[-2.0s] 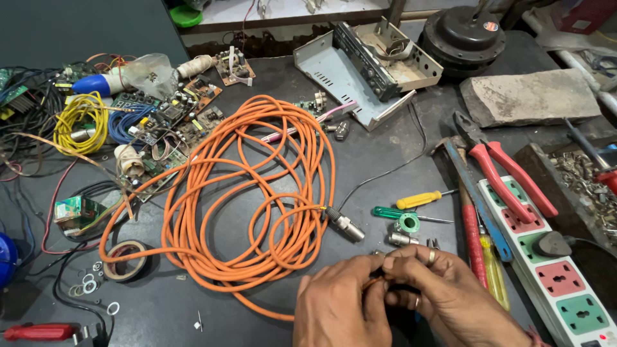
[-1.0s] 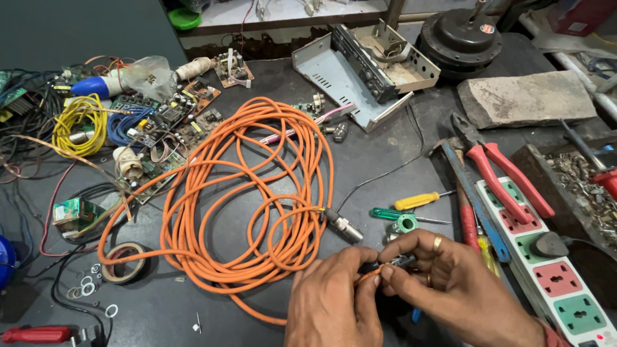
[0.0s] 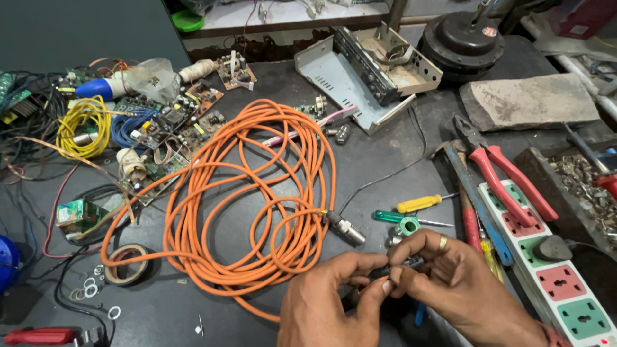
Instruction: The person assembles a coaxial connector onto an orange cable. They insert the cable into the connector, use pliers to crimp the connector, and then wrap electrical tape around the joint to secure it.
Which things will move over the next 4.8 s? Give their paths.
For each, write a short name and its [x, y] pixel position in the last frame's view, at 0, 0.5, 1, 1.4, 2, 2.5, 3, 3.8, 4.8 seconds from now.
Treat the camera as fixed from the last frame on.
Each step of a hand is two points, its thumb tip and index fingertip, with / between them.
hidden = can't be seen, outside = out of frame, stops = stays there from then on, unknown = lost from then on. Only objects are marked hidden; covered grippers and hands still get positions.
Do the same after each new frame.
small black plastic connector sleeve: [380, 272] [385, 265] [381, 263] [383, 267] [375, 266] [372, 265] [376, 261] [392, 254] [382, 271]
left hand: [387, 287]/[383, 262] [384, 280]/[381, 253] [372, 276]/[372, 259] [370, 280]/[372, 264] [365, 277]/[369, 258] [362, 276]/[362, 268] [369, 279]/[366, 269] [388, 272]/[371, 256] [366, 272]/[368, 272]
right hand: [399, 275]/[397, 262] [402, 269]/[397, 260] [400, 268]/[392, 255] [398, 271]/[388, 258] [391, 272]/[380, 266] [391, 278]/[382, 263] [393, 276]/[384, 259] [416, 267]/[399, 250] [402, 262]/[379, 265]

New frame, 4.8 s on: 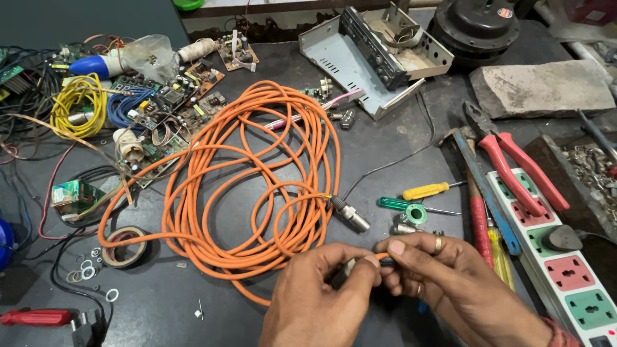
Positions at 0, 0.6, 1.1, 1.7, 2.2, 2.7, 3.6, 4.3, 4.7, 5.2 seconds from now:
small black plastic connector sleeve: [385, 260] [389, 258] [392, 255] [390, 249] [385, 244] [389, 244] [387, 245] [396, 243] [407, 232] [399, 231]
left hand: [369, 261]/[370, 261] [367, 267]/[365, 265] [379, 254]/[371, 251] [383, 275]/[376, 256] [384, 268]/[377, 252] [392, 262]/[374, 252] [380, 266]/[373, 243] [403, 290]/[398, 273] [380, 291]/[370, 263] [392, 250]/[387, 234]
right hand: [405, 251]/[381, 254] [401, 269]/[380, 255] [397, 273]/[381, 244] [418, 253]/[392, 240] [413, 248]/[395, 239] [415, 246]/[393, 238] [411, 254]/[397, 242] [414, 246]/[403, 244] [424, 237]/[408, 223] [418, 245]/[408, 225]

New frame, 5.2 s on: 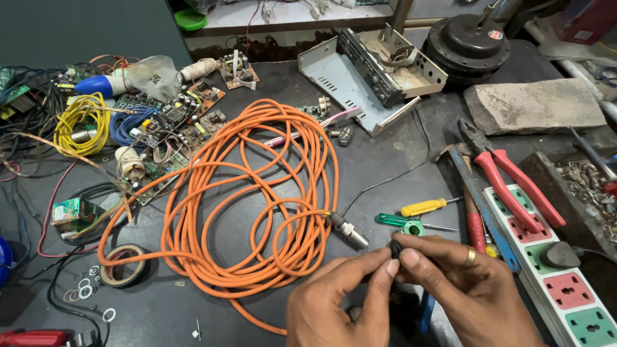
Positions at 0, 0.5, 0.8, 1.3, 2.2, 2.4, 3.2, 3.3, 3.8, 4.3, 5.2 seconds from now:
small black plastic connector sleeve: [395, 249] [386, 262] [387, 266] [385, 268] [376, 264] [377, 263] [375, 259] [368, 263] [386, 266] [391, 276] [387, 273]
left hand: [388, 269]/[383, 252] [385, 273]/[376, 261] [387, 280]/[378, 264] [389, 278]/[381, 267] [359, 257]/[368, 256] [358, 256]/[369, 255] [357, 254]/[365, 254] [356, 259]/[357, 254] [388, 274]/[381, 251] [396, 290]/[386, 273] [393, 284]/[383, 271]
right hand: [414, 262]/[404, 242] [401, 284]/[401, 249] [400, 285]/[405, 238] [402, 286]/[400, 254] [402, 267]/[397, 249] [460, 243]/[460, 227] [533, 261]/[542, 247] [510, 270]/[516, 253] [402, 289]/[397, 262] [402, 291]/[403, 266] [398, 298]/[397, 267]

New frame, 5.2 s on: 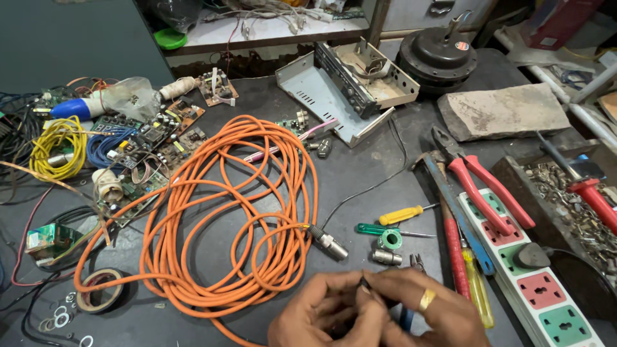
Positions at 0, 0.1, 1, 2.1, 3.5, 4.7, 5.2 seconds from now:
small black plastic connector sleeve: [364, 284] [361, 277] [338, 258] [351, 264] [355, 263] [358, 264] [351, 264]
blue-handled cutting pliers: [421, 297] [421, 297] [421, 297] [400, 295] [424, 282] [401, 300] [402, 301]
left hand: [370, 295]/[361, 283] [359, 285]/[353, 269] [341, 269]/[332, 248] [352, 272]/[346, 247] [343, 274]/[356, 245] [354, 273]/[359, 252] [347, 274]/[350, 254]
right hand: [376, 309]/[373, 278] [374, 298]/[370, 272] [424, 324]/[457, 315] [386, 296]/[374, 281] [393, 289]/[390, 271] [382, 302]/[380, 312] [381, 300]/[378, 311]

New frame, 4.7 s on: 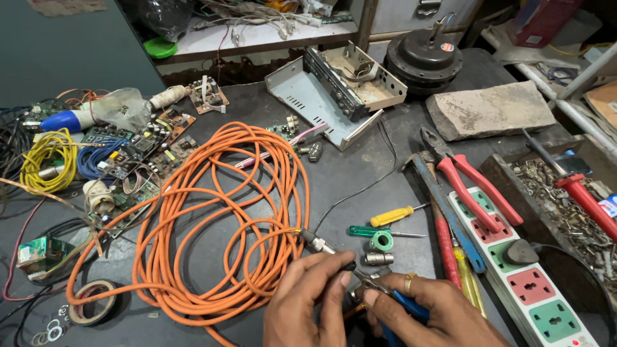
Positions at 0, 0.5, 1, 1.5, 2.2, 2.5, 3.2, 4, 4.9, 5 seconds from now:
small black plastic connector sleeve: [348, 267] [343, 268] [350, 271] [350, 273] [355, 275] [355, 275] [359, 275] [350, 269] [363, 276] [366, 280]
blue-handled cutting pliers: [391, 302] [392, 303] [391, 306] [393, 306] [393, 304] [388, 305] [391, 307] [418, 272] [418, 300] [420, 302]
left hand: [344, 276]/[349, 256] [338, 278]/[342, 258] [347, 277]/[346, 259] [342, 284]/[348, 261] [348, 285]/[350, 260] [352, 277]/[354, 258] [352, 283]/[353, 259] [349, 273]/[343, 247] [358, 278]/[354, 260] [363, 283]/[361, 261]
right hand: [373, 305]/[372, 314] [372, 302]/[371, 313] [373, 310]/[373, 324] [372, 307]/[369, 321] [373, 303]/[368, 311] [378, 304]/[365, 303] [393, 326]/[376, 303] [400, 271]/[407, 253] [374, 297]/[371, 276] [370, 298]/[372, 276]

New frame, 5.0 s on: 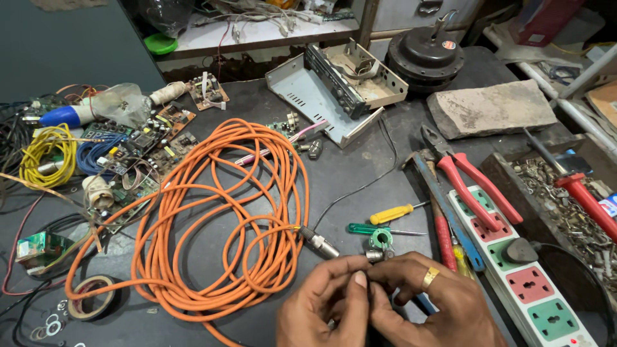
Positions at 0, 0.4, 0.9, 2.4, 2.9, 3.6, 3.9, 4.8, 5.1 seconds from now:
small black plastic connector sleeve: [366, 277] [364, 278] [341, 274] [370, 286] [369, 282] [367, 277] [358, 273] [360, 271] [364, 271]
blue-handled cutting pliers: [420, 299] [418, 297] [408, 282] [416, 250] stops
left hand: [363, 279]/[361, 257] [361, 288]/[360, 257] [338, 275]/[333, 259] [345, 289]/[340, 274] [356, 291]/[350, 280] [354, 286]/[345, 274] [354, 285]/[344, 263] [353, 284]/[349, 261] [356, 285]/[354, 262]
right hand: [370, 294]/[372, 273] [370, 287]/[373, 262] [400, 302]/[408, 288] [377, 286]/[378, 287] [375, 275]/[373, 275] [381, 280]/[363, 274] [383, 263]/[364, 255] [387, 264]/[374, 244] [389, 265]/[375, 244]

